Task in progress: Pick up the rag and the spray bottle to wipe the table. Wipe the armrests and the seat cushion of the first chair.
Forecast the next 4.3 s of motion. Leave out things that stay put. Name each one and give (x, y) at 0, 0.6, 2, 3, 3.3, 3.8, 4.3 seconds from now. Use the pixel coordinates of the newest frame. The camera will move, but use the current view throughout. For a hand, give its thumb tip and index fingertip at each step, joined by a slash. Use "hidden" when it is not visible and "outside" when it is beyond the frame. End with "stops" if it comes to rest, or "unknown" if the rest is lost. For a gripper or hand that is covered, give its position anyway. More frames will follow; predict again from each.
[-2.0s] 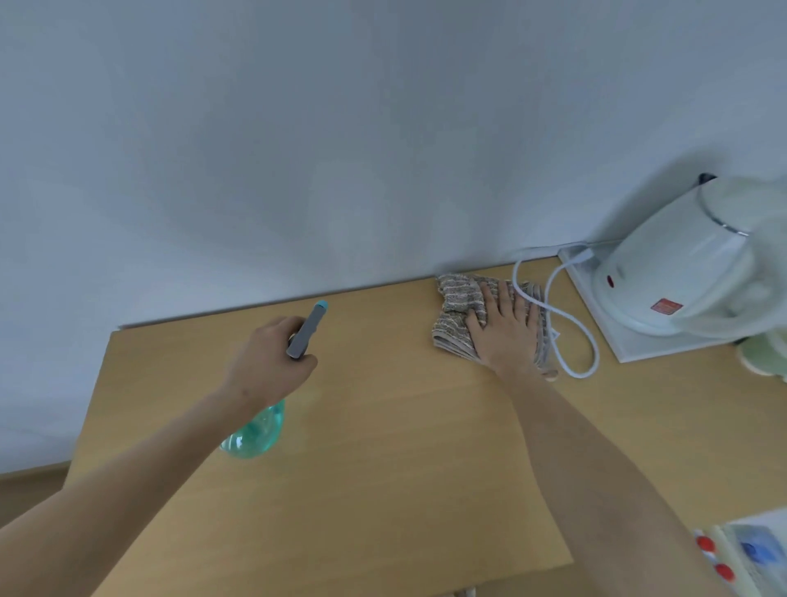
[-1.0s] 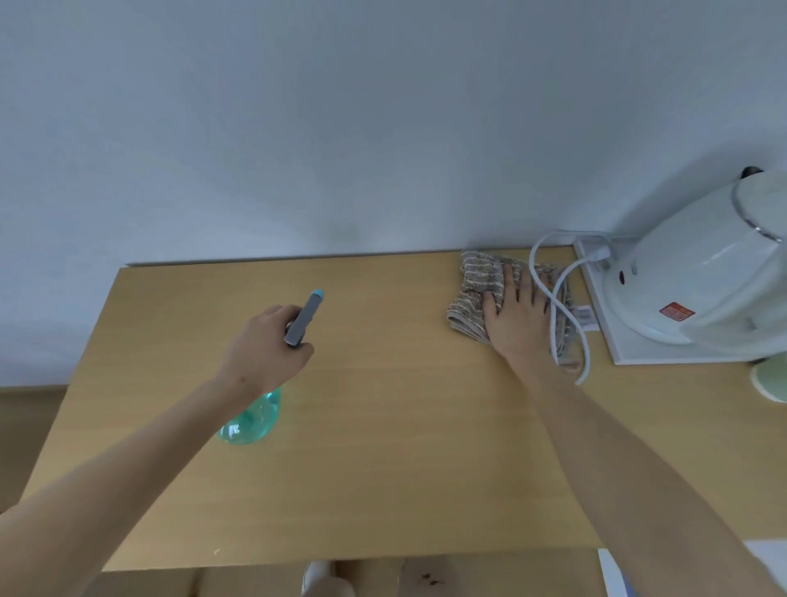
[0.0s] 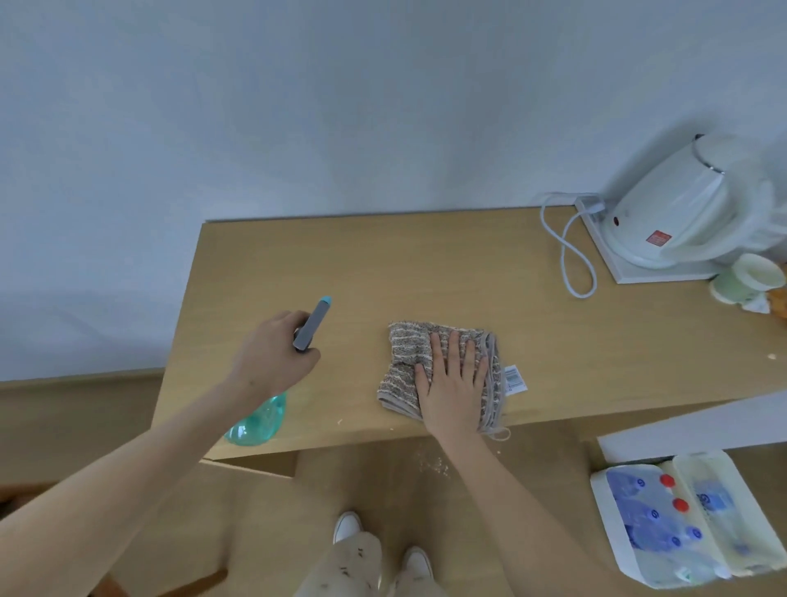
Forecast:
teal spray bottle: (259, 420) (253, 512) (192, 524) outside outside outside outside
striped gray rag: (440, 372) (434, 389) (388, 398) (179, 427) (135, 458) (155, 393) (78, 544)
left hand: (308, 349)/(314, 337) (299, 414)/(302, 394) (241, 425)/(246, 407) outside outside outside outside
right hand: (422, 356)/(437, 344) (411, 415)/(418, 348) (383, 450)/(374, 372) (193, 460)/(172, 424) (157, 460)/(115, 465) (176, 400)/(134, 397) (126, 529)/(54, 558)

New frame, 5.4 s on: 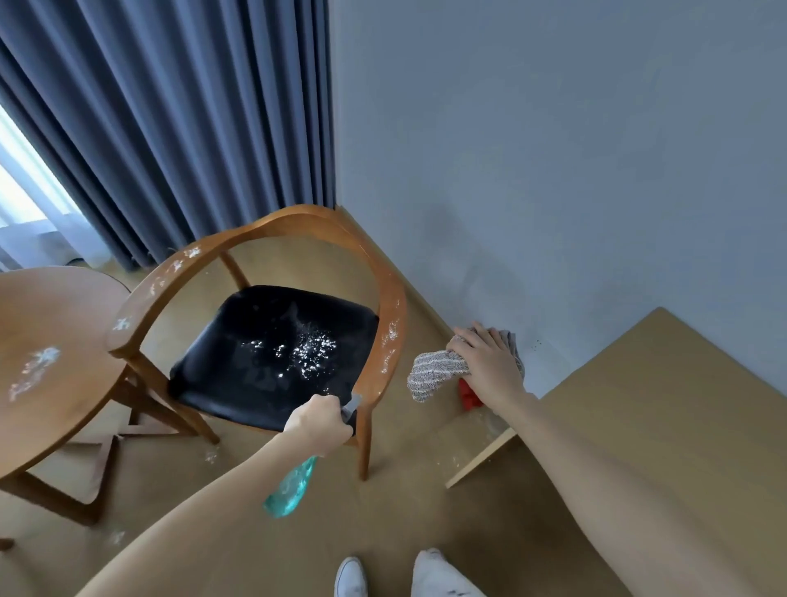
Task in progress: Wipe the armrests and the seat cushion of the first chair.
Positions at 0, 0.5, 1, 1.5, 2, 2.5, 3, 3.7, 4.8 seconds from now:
teal spray bottle: (290, 486) (310, 438) (308, 398) (321, 327) (323, 274) (279, 284) (219, 343) (191, 383) (281, 292)
striped gray rag: (457, 364) (475, 353) (463, 328) (438, 269) (409, 210) (370, 207) (317, 224) (294, 237) (375, 215)
left hand: (337, 422)/(334, 426) (350, 378)/(349, 379) (346, 340)/(344, 335) (345, 273)/(341, 275) (327, 226)/(322, 227) (275, 236)/(268, 231) (198, 286)/(193, 293) (164, 325)/(161, 334) (289, 240)/(287, 245)
right hand: (473, 371)/(453, 357) (484, 354)/(467, 335) (474, 337)/(458, 318) (441, 271)/(431, 260) (412, 209)/(399, 203) (377, 202)/(359, 199) (326, 217)/(302, 215) (303, 224)/(275, 225) (379, 210)/(363, 204)

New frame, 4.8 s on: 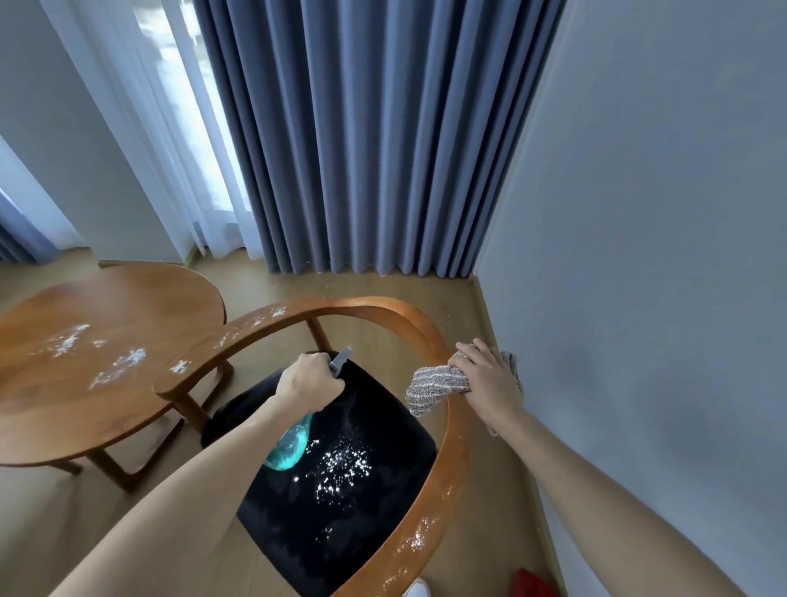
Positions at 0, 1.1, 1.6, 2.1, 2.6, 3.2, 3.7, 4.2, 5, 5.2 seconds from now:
teal spray bottle: (289, 444) (189, 555) outside outside outside outside outside (272, 554) (331, 507) (320, 513)
striped gray rag: (457, 380) (412, 557) (345, 586) outside outside outside (372, 578) (415, 530) (448, 456) (448, 461)
left hand: (331, 378)/(330, 378) (266, 502)/(270, 496) (230, 543)/(235, 537) (235, 582)/(243, 568) outside/(230, 589) (256, 582)/(265, 573) (277, 551)/(285, 543) (329, 505)/(332, 502) (367, 454)/(368, 449) (359, 458)/(360, 454)
right hand: (465, 376)/(448, 358) (409, 556)/(419, 522) (344, 587)/(353, 548) outside/(343, 596) outside/(340, 596) (319, 595)/(357, 571) (361, 552)/(395, 528) (403, 505)/(431, 482) (432, 440)/(450, 414) (430, 446)/(451, 421)

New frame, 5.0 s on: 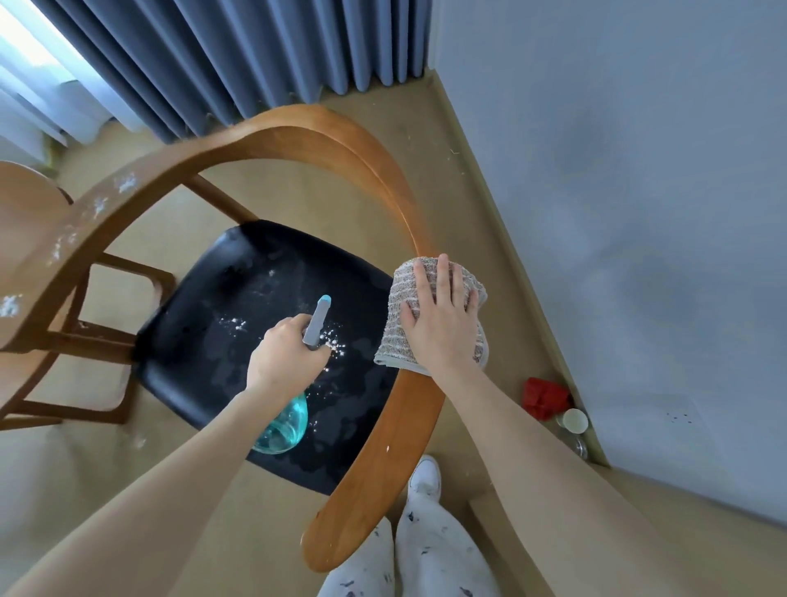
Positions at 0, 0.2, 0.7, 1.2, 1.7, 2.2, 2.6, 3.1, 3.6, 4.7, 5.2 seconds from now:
teal spray bottle: (283, 426) (268, 438) (196, 533) (187, 554) (241, 471) (291, 395) (275, 370) (275, 306) (272, 248) (231, 252) (285, 206)
striped gray rag: (430, 314) (432, 321) (386, 453) (350, 505) (408, 406) (432, 292) (420, 254) (402, 207) (356, 145) (258, 137) (238, 149)
left hand: (316, 345)/(317, 339) (306, 354)/(305, 349) (252, 443)/(259, 429) (249, 467)/(256, 452) (288, 391)/(287, 389) (318, 321)/(318, 316) (297, 292)/(297, 284) (293, 233)/(291, 219) (273, 178)/(269, 168) (191, 194)/(182, 193) (221, 182)/(214, 182)
right hand: (405, 300)/(423, 259) (403, 310)/(425, 268) (358, 438)/(393, 399) (322, 491)/(359, 451) (380, 387)/(404, 347) (403, 281)/(412, 239) (396, 251)/(398, 202) (386, 213)/(373, 164) (340, 164)/(305, 118) (243, 144)/(194, 140) (222, 159)/(173, 157)

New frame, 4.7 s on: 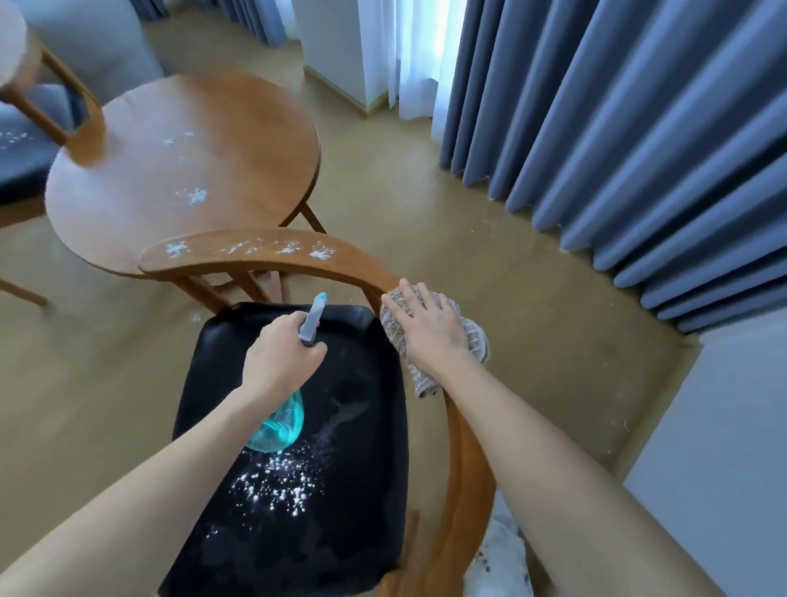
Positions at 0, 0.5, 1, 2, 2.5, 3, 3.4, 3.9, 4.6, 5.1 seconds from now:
teal spray bottle: (277, 422) (353, 443) (321, 411) (381, 412) (331, 389) (291, 373) (272, 338) (280, 341) (336, 337) (404, 349)
striped gray rag: (430, 335) (411, 318) (374, 284) (371, 275) (326, 257) (260, 250) (196, 253) (146, 274) (248, 246) (330, 255)
left hand: (319, 341)/(317, 330) (346, 357)/(345, 347) (302, 336)/(299, 331) (324, 355)/(312, 350) (276, 337)/(267, 335) (239, 332)/(229, 329) (209, 323)/(200, 320) (214, 342)/(202, 339) (260, 322)/(246, 322) (325, 326)/(310, 325)
right hand: (414, 326)/(387, 285) (390, 314)/(362, 278) (357, 289)/(320, 263) (354, 310)/(326, 261) (312, 280)/(279, 248) (244, 270)/(203, 247) (191, 278)/(139, 267) (136, 286)/(93, 292) (249, 272)/(207, 266) (334, 285)/(295, 276)

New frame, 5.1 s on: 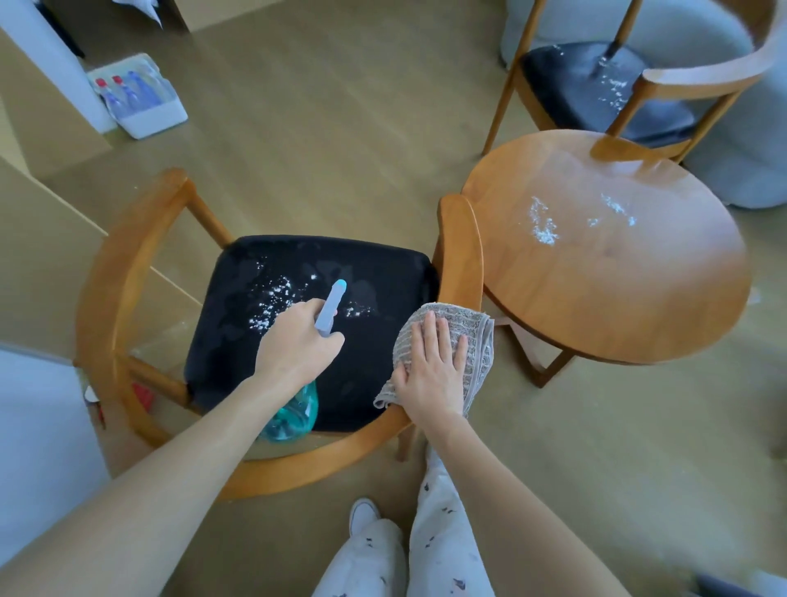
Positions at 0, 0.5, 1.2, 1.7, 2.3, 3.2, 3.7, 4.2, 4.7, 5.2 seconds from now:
teal spray bottle: (293, 414) (245, 498) outside outside outside (569, 510) (570, 387) (602, 339) (622, 408) (624, 503)
striped gray rag: (443, 353) (415, 392) (414, 386) (429, 404) (532, 332) (634, 233) (618, 188) (603, 146) (583, 177) (562, 222)
left hand: (331, 334)/(336, 321) (280, 388)/(286, 374) (286, 480)/(289, 466) (315, 501)/(318, 482) (388, 468)/(389, 448) (573, 392)/(570, 394) (569, 290)/(563, 285) (563, 258)/(548, 263) (560, 320)/(545, 329) (551, 403)/(534, 413)
right hand: (404, 355)/(420, 317) (369, 407)/(388, 358) (408, 423)/(376, 385) (439, 415)/(386, 391) (556, 364)/(501, 298) (690, 222)/(625, 201) (663, 180)/(614, 169) (640, 133)/(594, 124) (620, 161)/(571, 156) (599, 195)/(547, 198)

